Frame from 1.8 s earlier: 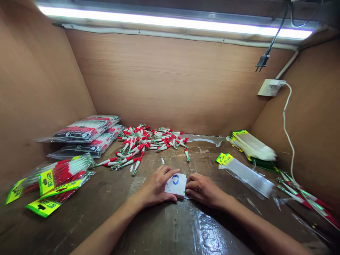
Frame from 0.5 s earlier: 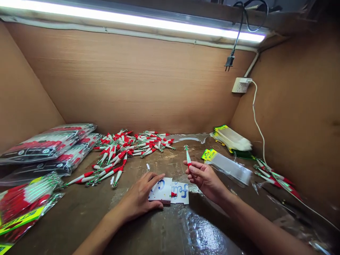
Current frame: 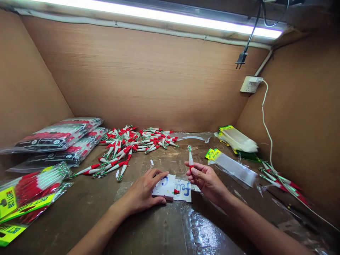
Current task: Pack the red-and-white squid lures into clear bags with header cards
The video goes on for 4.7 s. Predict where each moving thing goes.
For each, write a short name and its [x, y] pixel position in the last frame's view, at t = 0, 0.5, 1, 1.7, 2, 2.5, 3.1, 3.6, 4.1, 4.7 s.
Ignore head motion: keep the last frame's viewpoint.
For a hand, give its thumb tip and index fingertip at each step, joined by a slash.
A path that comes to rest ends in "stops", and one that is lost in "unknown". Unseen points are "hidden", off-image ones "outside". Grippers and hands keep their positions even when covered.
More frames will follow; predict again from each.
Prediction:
red-and-white squid lure: [191, 159] [188, 161] [185, 178] [181, 190] stops
red-and-white squid lure: hidden hidden hidden hidden hidden [169, 145] [194, 161] [190, 166] [186, 178] [182, 185]
right hand: [192, 169]/[186, 163] [191, 170]/[185, 166] [189, 180]/[188, 181] [181, 151]/[180, 151] [169, 144]/[169, 141] [175, 149]/[172, 146] [202, 162]/[198, 159] [198, 168]/[197, 166] [194, 178]/[191, 178] [184, 160]/[180, 160]

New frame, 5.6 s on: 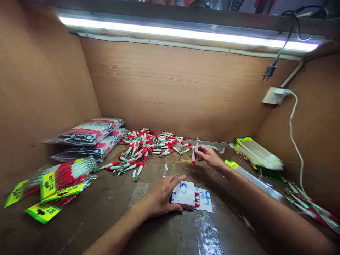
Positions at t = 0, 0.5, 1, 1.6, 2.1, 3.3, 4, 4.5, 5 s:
red-and-white squid lure: [197, 149] [212, 161] [200, 172] [210, 175] [211, 176] [210, 172] stops
red-and-white squid lure: [193, 156] [210, 168] [196, 180] [170, 167] [171, 169] [172, 170] stops
left hand: [182, 214]/[187, 178] [186, 191]/[187, 172] [196, 189]/[197, 186] [168, 170]/[167, 168] [167, 172]/[166, 170] [166, 175]/[165, 171] stops
right hand: [195, 151]/[192, 151] [209, 168]/[208, 164] [196, 184]/[194, 177] [210, 185]/[203, 177] [211, 186]/[204, 178] [214, 184]/[210, 182] [215, 182]/[212, 183] [214, 183]/[206, 179] [214, 182]/[204, 180]

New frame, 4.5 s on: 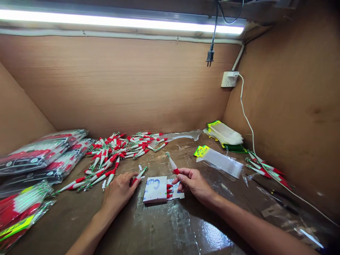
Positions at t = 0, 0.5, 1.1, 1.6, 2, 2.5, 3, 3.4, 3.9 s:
white cardboard sleeve with blue lettering: [162, 190] [162, 190] [162, 190] [163, 190] [162, 190] [162, 189] [167, 193] [168, 197] [166, 200]
red-and-white squid lure: [173, 164] [174, 164] [171, 166] [170, 167] [168, 171] [169, 173] [175, 183] [175, 189] [174, 193]
left hand: [139, 179]/[138, 175] [139, 180]/[138, 176] [148, 186]/[151, 174] [151, 204]/[154, 175] [151, 205]/[155, 176] [153, 206]/[153, 177] [157, 214]/[158, 181] [158, 220]/[160, 184] [139, 181]/[135, 182]
right hand: [177, 175]/[173, 173] [177, 174]/[171, 174] [176, 176]/[173, 174] [178, 175]/[178, 176] [177, 177]/[179, 178] [182, 176]/[180, 175] [181, 182]/[181, 183] [177, 191]/[176, 191] [181, 178]/[178, 180]

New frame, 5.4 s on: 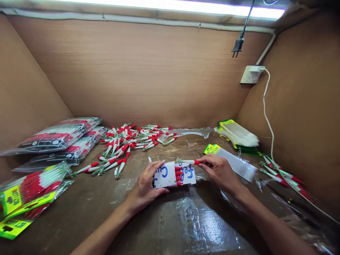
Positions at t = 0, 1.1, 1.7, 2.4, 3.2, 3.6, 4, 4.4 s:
white cardboard sleeve with blue lettering: [173, 174] [180, 188] [180, 188] stops
clear bag with yellow header card: [233, 161] [233, 161] [233, 161] [230, 159] [230, 162] [230, 159] [228, 159] [225, 158]
red-and-white squid lure: [179, 183] [186, 198] stops
red-and-white squid lure: [178, 178] [186, 192] stops
red-and-white squid lure: [178, 174] [186, 187] stops
red-and-white squid lure: [178, 169] [185, 183] stops
red-and-white squid lure: [189, 162] [186, 178] stops
left hand: [168, 189]/[166, 162] [174, 205]/[176, 174] [172, 204]/[178, 179] [170, 203]/[175, 175] [168, 201]/[174, 175] [169, 202]/[174, 175] [169, 201]/[173, 174] [168, 199]/[172, 172]
right hand: [200, 164]/[196, 163] [188, 178]/[187, 178] [190, 177]/[189, 179] [219, 159]/[218, 158] [226, 156]/[226, 159] [227, 169]/[227, 169] [224, 166]/[226, 164] [227, 158]/[229, 160]

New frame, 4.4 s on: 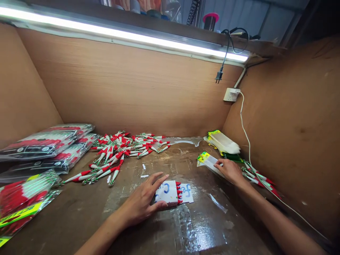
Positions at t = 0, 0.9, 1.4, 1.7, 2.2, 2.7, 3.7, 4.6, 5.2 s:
white cardboard sleeve with blue lettering: [173, 193] [172, 195] [172, 195] [172, 195] [172, 195] [168, 196] [186, 199] [180, 188] [190, 210]
clear bag with yellow header card: [214, 164] [154, 169] [154, 172] [155, 170] [153, 171] [141, 167] [146, 172] [136, 187] [152, 178]
left hand: [164, 203]/[168, 177] [146, 171]/[146, 172] [153, 175]/[151, 175] [152, 174]/[151, 174] [150, 172]/[149, 176] [136, 164]/[136, 167] [135, 172]/[136, 152] [153, 181]/[156, 181] [161, 190]/[165, 190]
right hand: [216, 165]/[217, 167] [171, 169]/[170, 167] [170, 172]/[166, 170] [171, 171]/[172, 161] [171, 171]/[170, 174] [162, 213]/[153, 181] [159, 172]/[156, 171] [177, 199]/[182, 173] [201, 224]/[190, 191]

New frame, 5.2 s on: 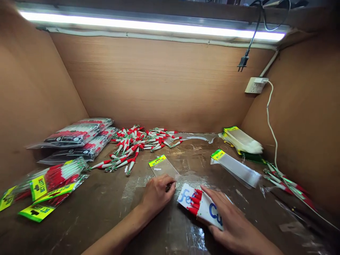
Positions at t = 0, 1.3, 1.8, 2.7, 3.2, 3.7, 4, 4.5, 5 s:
white cardboard sleeve with blue lettering: [203, 207] [184, 187] [192, 188] [169, 142] [167, 145] [196, 184] [189, 161] [202, 159] [204, 159]
clear bag with yellow header card: [165, 171] [164, 177] [170, 176] [175, 165] [174, 170] [199, 227] [187, 219] [174, 202] [178, 186]
red-and-white squid lure: hidden hidden hidden hidden hidden hidden [178, 210] [164, 192] hidden
red-and-white squid lure: hidden hidden hidden hidden hidden hidden [182, 209] [168, 191] hidden
red-and-white squid lure: hidden hidden hidden hidden hidden hidden [186, 208] [172, 190] hidden
red-and-white squid lure: hidden hidden hidden hidden hidden hidden [190, 206] [175, 187] hidden
red-and-white squid lure: hidden hidden hidden hidden hidden hidden [194, 204] [179, 185] hidden
left hand: [174, 184]/[177, 184] [176, 198]/[180, 198] [181, 206]/[190, 167] [169, 148]/[178, 137] [159, 144]/[174, 137] [187, 169]/[209, 183] [172, 164]/[196, 174] [156, 155]/[177, 153] [179, 174]/[181, 170]
right hand: [215, 222]/[203, 188] [192, 203]/[186, 179] [194, 203]/[189, 181] [210, 179]/[217, 156] [207, 180]/[209, 158] [207, 171]/[197, 164] [200, 152]/[194, 150] [194, 164]/[193, 163] [183, 177]/[181, 180]

